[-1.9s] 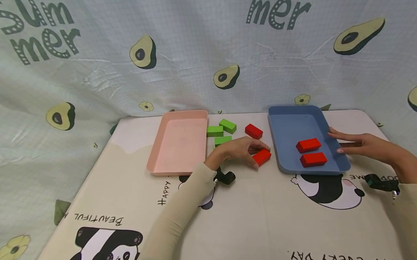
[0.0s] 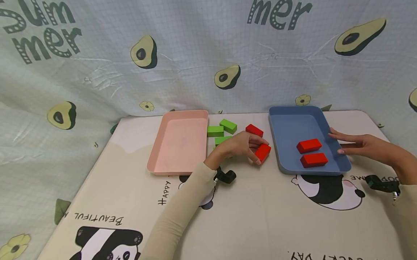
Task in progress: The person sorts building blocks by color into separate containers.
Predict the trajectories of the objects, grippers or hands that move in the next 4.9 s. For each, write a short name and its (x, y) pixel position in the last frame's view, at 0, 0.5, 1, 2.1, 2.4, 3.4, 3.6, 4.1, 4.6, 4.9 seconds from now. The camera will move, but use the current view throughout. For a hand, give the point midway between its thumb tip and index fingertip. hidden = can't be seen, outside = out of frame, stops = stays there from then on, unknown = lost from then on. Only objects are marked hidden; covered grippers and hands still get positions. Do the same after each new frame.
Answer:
red block: (263, 153) (263, 150) (265, 148) (272, 143) (273, 143) (282, 139) (284, 139) (282, 138) (287, 137) (286, 137)
left hand: (262, 154) (262, 151) (264, 150) (271, 145) (273, 144) (283, 141) (284, 141) (282, 140) (287, 139) (286, 140)

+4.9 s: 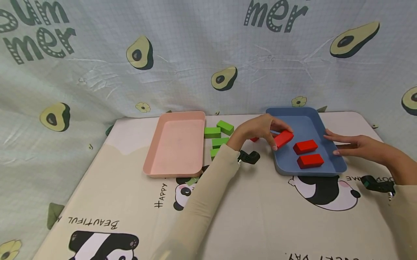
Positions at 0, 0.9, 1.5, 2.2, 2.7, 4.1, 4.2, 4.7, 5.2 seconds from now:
red block: (283, 139) (284, 139) (287, 138) (291, 137) (294, 135) (298, 133) (298, 134) (300, 137) (301, 137)
left hand: (282, 141) (284, 142) (286, 139) (291, 139) (293, 137) (297, 136) (297, 136) (298, 139) (300, 139)

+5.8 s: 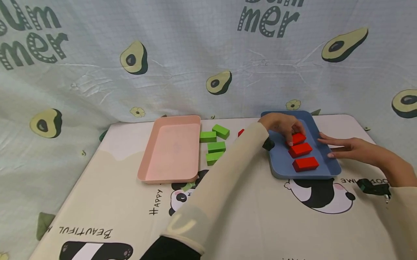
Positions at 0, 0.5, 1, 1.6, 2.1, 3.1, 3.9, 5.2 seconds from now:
red block: (241, 133) (241, 133) (241, 133) (241, 133) (241, 133) (248, 138) (256, 149) (255, 152)
left hand: (295, 141) (296, 136) (260, 118) (242, 130) (243, 134) (247, 137) (256, 148) (253, 151)

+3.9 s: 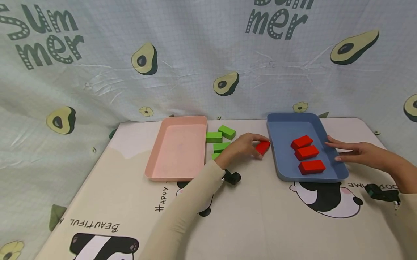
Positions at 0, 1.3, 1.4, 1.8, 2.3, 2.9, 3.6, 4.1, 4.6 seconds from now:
red block: (263, 147) (261, 151) (260, 151) (260, 150) (260, 149) (261, 142) (266, 138) (270, 136) (273, 136)
left hand: (262, 149) (259, 152) (258, 152) (258, 151) (258, 148) (259, 143) (264, 139) (267, 137) (270, 137)

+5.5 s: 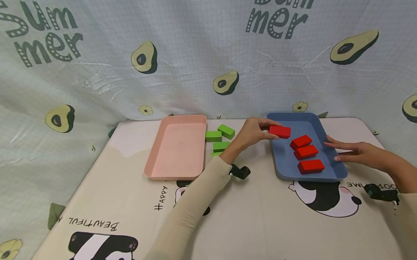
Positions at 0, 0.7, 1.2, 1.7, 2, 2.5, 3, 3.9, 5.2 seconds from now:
red block: (280, 131) (281, 131) (281, 130) (283, 131) (283, 131) (286, 131) (289, 128) (296, 128) (298, 127)
left hand: (277, 132) (279, 132) (279, 131) (280, 131) (280, 131) (283, 131) (287, 128) (293, 128) (294, 127)

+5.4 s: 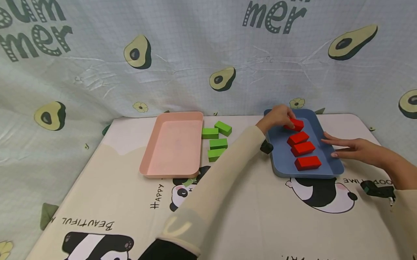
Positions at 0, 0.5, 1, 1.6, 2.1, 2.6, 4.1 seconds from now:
left hand: (291, 124) (291, 125) (292, 124) (295, 124) (296, 126) (305, 127) (253, 145)

